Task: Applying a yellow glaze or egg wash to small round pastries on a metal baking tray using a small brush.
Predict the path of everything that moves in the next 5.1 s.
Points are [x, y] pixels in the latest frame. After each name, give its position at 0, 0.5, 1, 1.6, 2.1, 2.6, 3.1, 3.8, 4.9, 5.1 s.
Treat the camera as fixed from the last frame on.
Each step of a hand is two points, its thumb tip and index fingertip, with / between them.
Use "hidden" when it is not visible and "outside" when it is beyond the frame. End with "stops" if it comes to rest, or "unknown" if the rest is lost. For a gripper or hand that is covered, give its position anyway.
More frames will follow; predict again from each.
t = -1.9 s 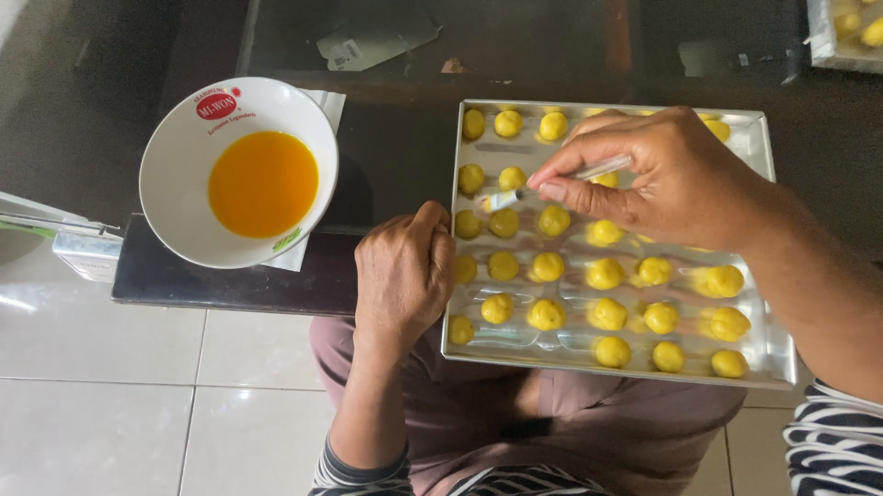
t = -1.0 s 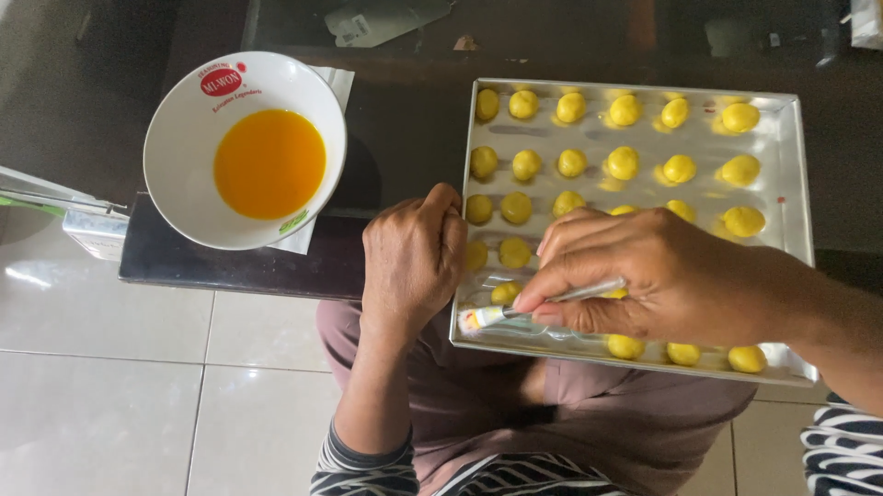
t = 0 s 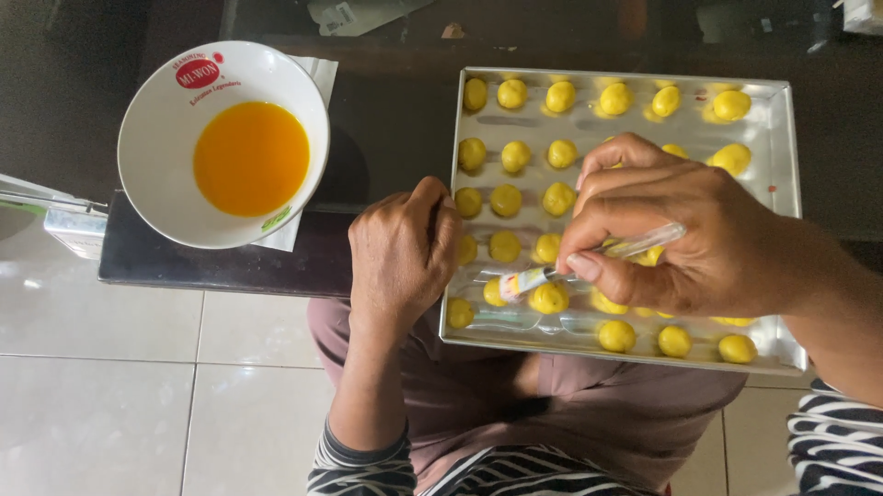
small clear-handled brush: [590, 259] [579, 201] [586, 216] [572, 203] [586, 152] [597, 135] [617, 93] [615, 42] [639, 77] [648, 84]
right hand: [574, 267]/[571, 271] [554, 209]/[560, 217] [563, 224]/[568, 217] [553, 216]/[554, 211] [565, 154]/[573, 160] [580, 129]/[584, 135] [604, 76]/[599, 104] [606, 33]/[599, 42] [626, 59]/[629, 96] [642, 49]/[639, 98]

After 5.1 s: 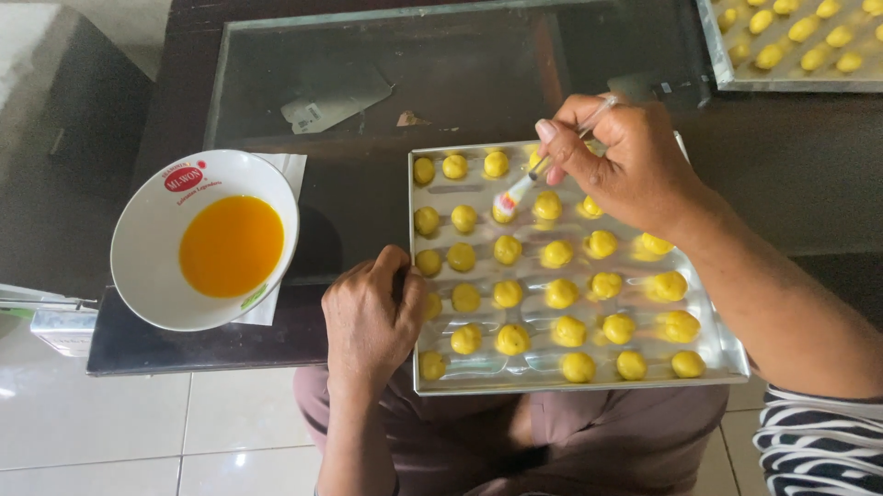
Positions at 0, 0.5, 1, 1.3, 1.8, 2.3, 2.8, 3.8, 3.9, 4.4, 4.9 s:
small clear-handled brush: [555, 153] [543, 184] [544, 207] [538, 219] [539, 228] [550, 228] [547, 303] [626, 106] [618, 120] [588, 149] [603, 156]
right hand: [542, 128]/[552, 163] [527, 181]/[532, 182] [522, 197]/[532, 212] [517, 222]/[525, 218] [511, 232]/[526, 230] [525, 222]/[532, 219] [526, 321]/[535, 315] [621, 85]/[610, 103] [608, 98]/[601, 119] [576, 148]/[574, 152] [595, 137]/[583, 158]

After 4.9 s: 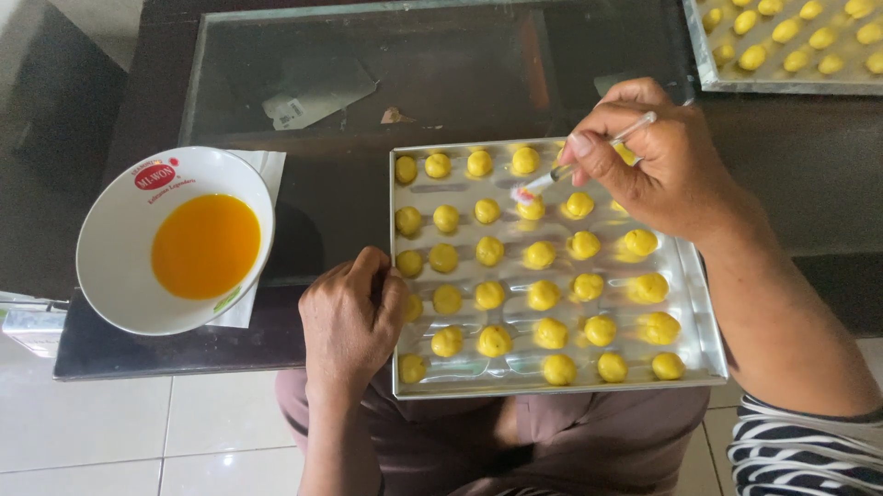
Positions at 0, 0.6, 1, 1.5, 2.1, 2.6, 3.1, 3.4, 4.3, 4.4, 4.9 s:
small clear-handled brush: [584, 157] [585, 172] [588, 155] [596, 165] [599, 176] [590, 188] [590, 227] [600, 218] [589, 284] [580, 293] [597, 331]
right hand: [575, 138]/[564, 158] [571, 156]/[574, 170] [569, 138]/[582, 149] [578, 141]/[579, 163] [580, 157]/[578, 167] [566, 172]/[571, 179] [571, 238]/[572, 233] [573, 214]/[582, 218] [564, 300]/[566, 296] [562, 311]/[557, 305] [586, 358]/[575, 362]

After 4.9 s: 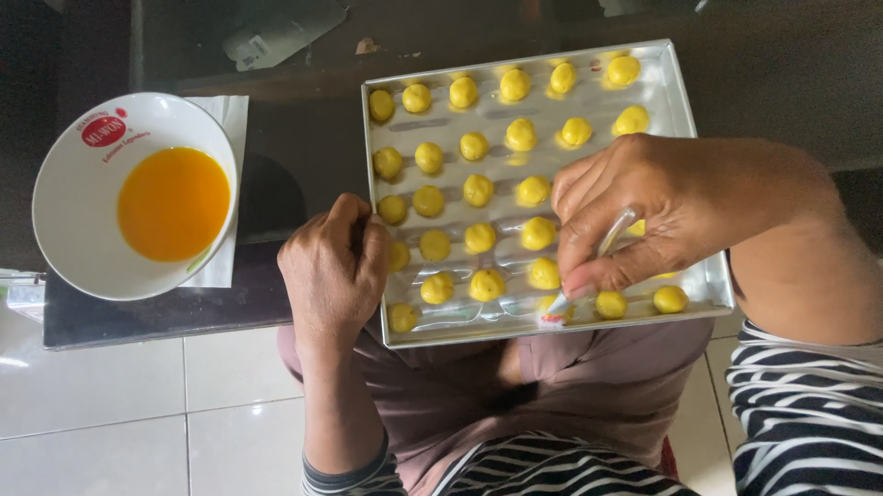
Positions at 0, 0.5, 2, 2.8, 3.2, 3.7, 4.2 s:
small clear-handled brush: [589, 267] [592, 266] [623, 24] [622, 63] [634, 71] [632, 74] [623, 59]
right hand: [576, 297]/[565, 303] [580, 294]/[569, 295] [607, 4]/[614, 21] [604, 28]/[617, 65] [613, 50]/[616, 74] [595, 51]/[623, 70] [589, 44]/[619, 52]

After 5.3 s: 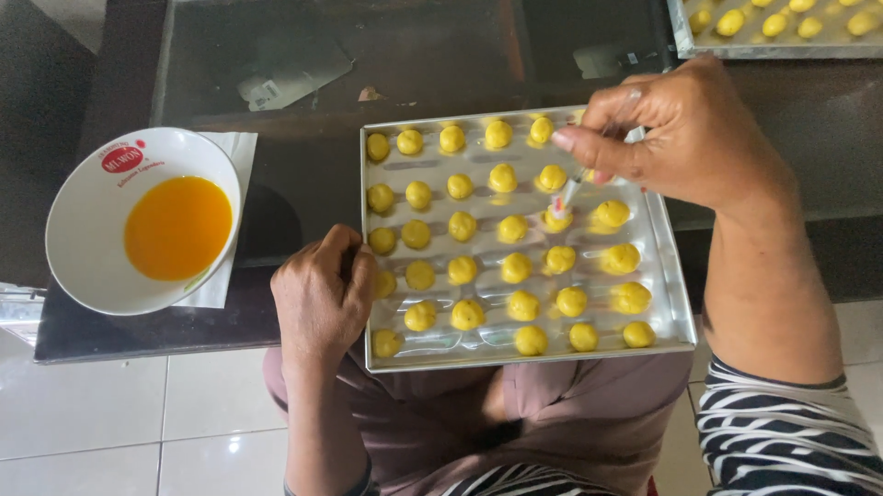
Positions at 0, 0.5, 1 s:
small clear-handled brush: [593, 156] [568, 158] [592, 182]
right hand: [558, 134]/[577, 150] [541, 130]/[568, 156] [553, 166]/[578, 179]

